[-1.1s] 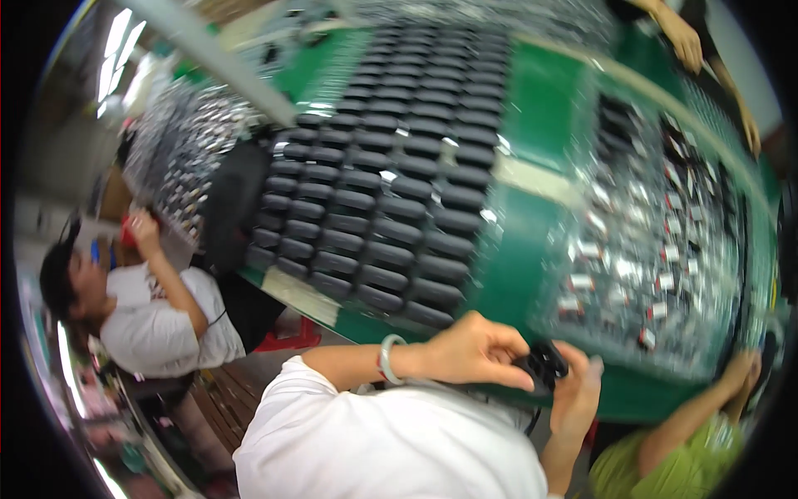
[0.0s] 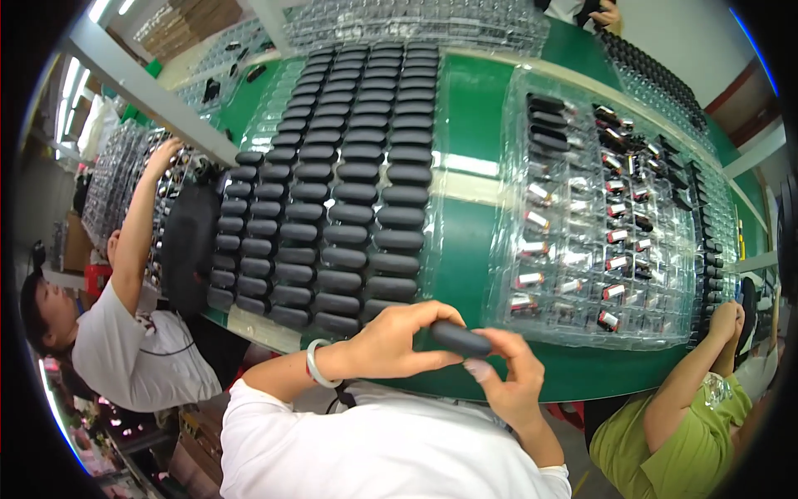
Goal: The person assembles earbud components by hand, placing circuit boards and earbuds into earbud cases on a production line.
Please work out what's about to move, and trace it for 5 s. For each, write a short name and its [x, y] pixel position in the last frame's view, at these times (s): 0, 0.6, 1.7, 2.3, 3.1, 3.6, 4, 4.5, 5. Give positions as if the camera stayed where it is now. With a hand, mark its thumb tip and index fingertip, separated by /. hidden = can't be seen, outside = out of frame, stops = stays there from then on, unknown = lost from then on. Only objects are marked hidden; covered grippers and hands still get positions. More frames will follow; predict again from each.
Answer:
black earbud case: [460, 339] [256, 131] [259, 140] stops
black earbud case: [545, 104] [545, 104] [544, 100] [534, 86] [456, 349] [457, 380] [459, 375] [463, 364] [470, 362]
circuit board insert with battery: [608, 321] [608, 321] [608, 321] [608, 321] [566, 371] [537, 369] [535, 374] [544, 382] [527, 369]
left hand: [453, 357]/[461, 323] [257, 143]/[266, 121] [525, 96]/[527, 94] [499, 76]/[509, 72] [453, 355]/[456, 338] [446, 402]/[461, 367] [462, 407]/[471, 368] [468, 389]/[481, 358] [464, 387]/[486, 348]
right hand: [466, 366]/[487, 331] [474, 361]/[475, 345] [479, 380]/[484, 359] [617, 321]/[620, 307] [578, 373]/[570, 369] [542, 387]/[559, 378] [537, 390]/[546, 375] [541, 394]/[554, 379] [533, 381]/[540, 360]

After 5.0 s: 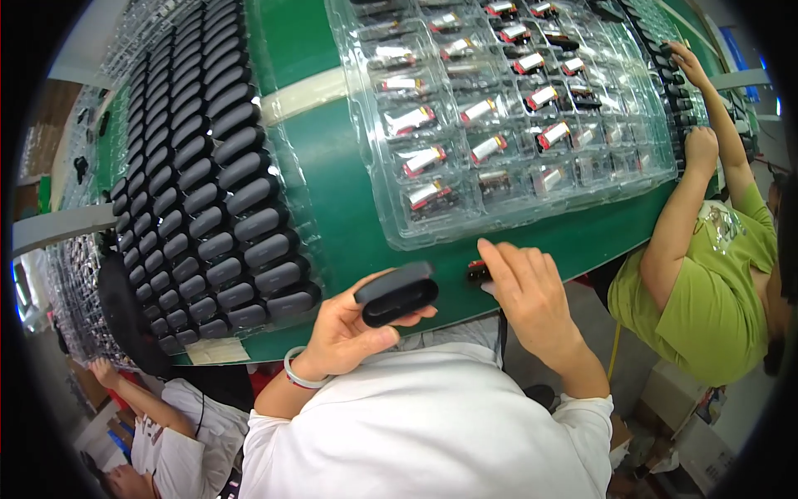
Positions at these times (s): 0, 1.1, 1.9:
black earbud case: [398, 294] [421, 296] [405, 300]
circuit board insert with battery: [481, 271] [486, 358] [420, 340]
left hand: [398, 332]/[409, 271] [422, 345]/[422, 286] [373, 363]/[447, 278]
right hand: [497, 280]/[492, 254] [463, 355]/[478, 374] [416, 338]/[432, 361]

